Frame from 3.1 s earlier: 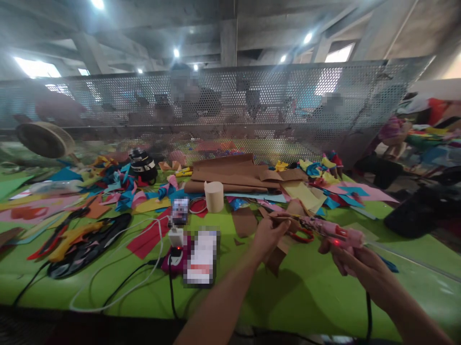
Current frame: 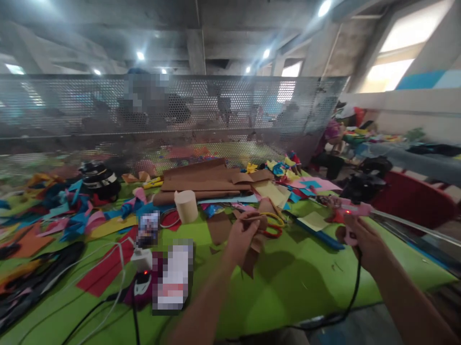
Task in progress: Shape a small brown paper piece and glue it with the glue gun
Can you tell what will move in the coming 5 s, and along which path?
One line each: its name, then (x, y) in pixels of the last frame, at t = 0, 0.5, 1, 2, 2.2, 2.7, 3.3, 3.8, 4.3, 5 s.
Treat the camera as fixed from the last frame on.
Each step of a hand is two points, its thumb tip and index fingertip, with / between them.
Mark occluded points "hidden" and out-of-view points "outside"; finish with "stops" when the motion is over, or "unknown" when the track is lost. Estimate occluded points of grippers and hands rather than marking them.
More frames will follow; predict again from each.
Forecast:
pink hot glue gun: (350, 210) (343, 215) (339, 219) stops
small brown paper piece: (251, 220) (250, 220) (251, 223) (259, 225) (259, 226) (261, 227) (261, 228) (263, 228) (262, 227) (260, 224)
left hand: (264, 221)/(261, 216) (265, 221)/(260, 218) (264, 222)/(262, 219) (269, 227)/(267, 224) (269, 227)/(267, 225) (272, 228)/(271, 228) (273, 229)/(276, 229) (270, 234)/(273, 234) (267, 233)/(270, 226) (264, 229)/(267, 221)

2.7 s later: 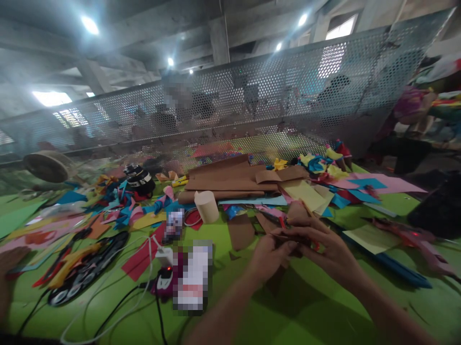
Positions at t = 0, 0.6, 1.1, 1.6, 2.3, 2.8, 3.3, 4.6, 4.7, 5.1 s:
small brown paper piece: (287, 238) (287, 239) (290, 238) (288, 237) (287, 233) (294, 228) (288, 230) stops
left hand: (301, 243)/(301, 239) (302, 243)/(308, 241) (299, 247)/(304, 246) (295, 245)/(300, 236) (291, 240)/(295, 230) (284, 246)/(299, 223) (295, 242)/(292, 221) (283, 242)/(289, 227) (283, 242)/(289, 226) (281, 243)/(287, 223)
right hand: (297, 240)/(285, 233) (295, 243)/(284, 236) (295, 245)/(283, 236) (296, 241)/(285, 232) (300, 237)/(293, 228) (300, 231)/(298, 237) (300, 230)/(299, 234) (297, 230)/(294, 234) (297, 230)/(295, 234) (294, 232)/(292, 233)

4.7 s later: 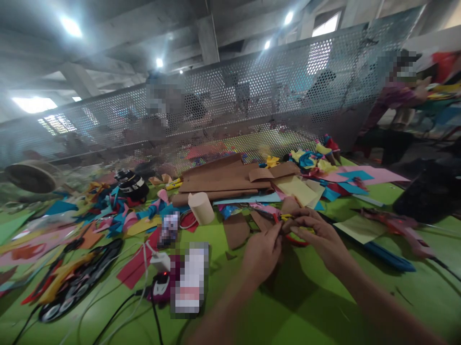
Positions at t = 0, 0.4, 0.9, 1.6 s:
right hand: (290, 226)/(288, 230) (286, 228)/(286, 229) stops

